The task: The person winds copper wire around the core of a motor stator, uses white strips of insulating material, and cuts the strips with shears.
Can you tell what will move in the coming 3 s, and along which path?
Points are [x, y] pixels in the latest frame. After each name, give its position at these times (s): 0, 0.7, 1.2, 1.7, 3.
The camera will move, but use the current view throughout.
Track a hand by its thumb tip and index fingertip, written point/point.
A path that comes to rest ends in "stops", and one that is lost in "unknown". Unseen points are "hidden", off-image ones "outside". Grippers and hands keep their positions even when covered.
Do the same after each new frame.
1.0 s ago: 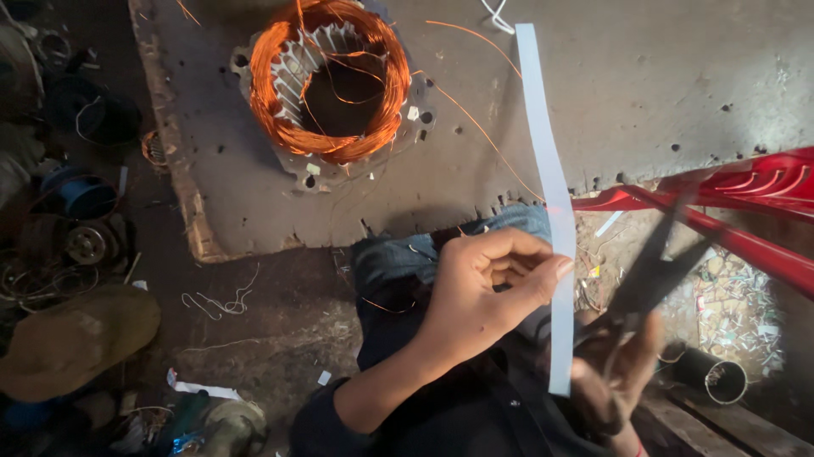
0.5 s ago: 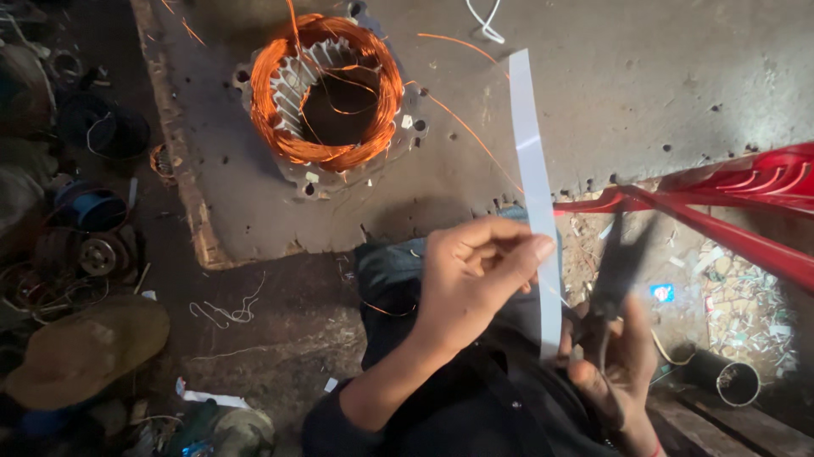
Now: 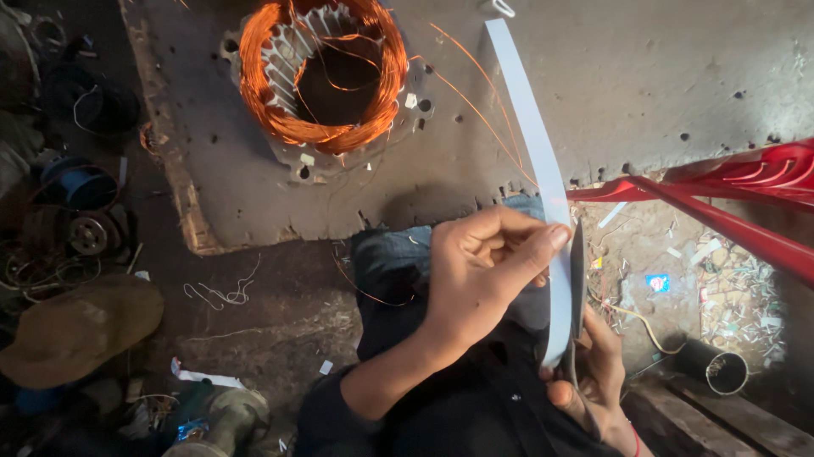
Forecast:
white insulating strip: [553, 197] [559, 203] [568, 208] [574, 214] [564, 228]
left hand: [554, 235]/[561, 237] [559, 250]/[563, 249] [567, 262]/[566, 262] [567, 269]/[570, 269] [560, 267]/[557, 265]
right hand: [557, 397]/[588, 307] [542, 389]/[592, 309] [531, 376]/[586, 308] [531, 370]/[586, 300] [519, 365]/[582, 316]

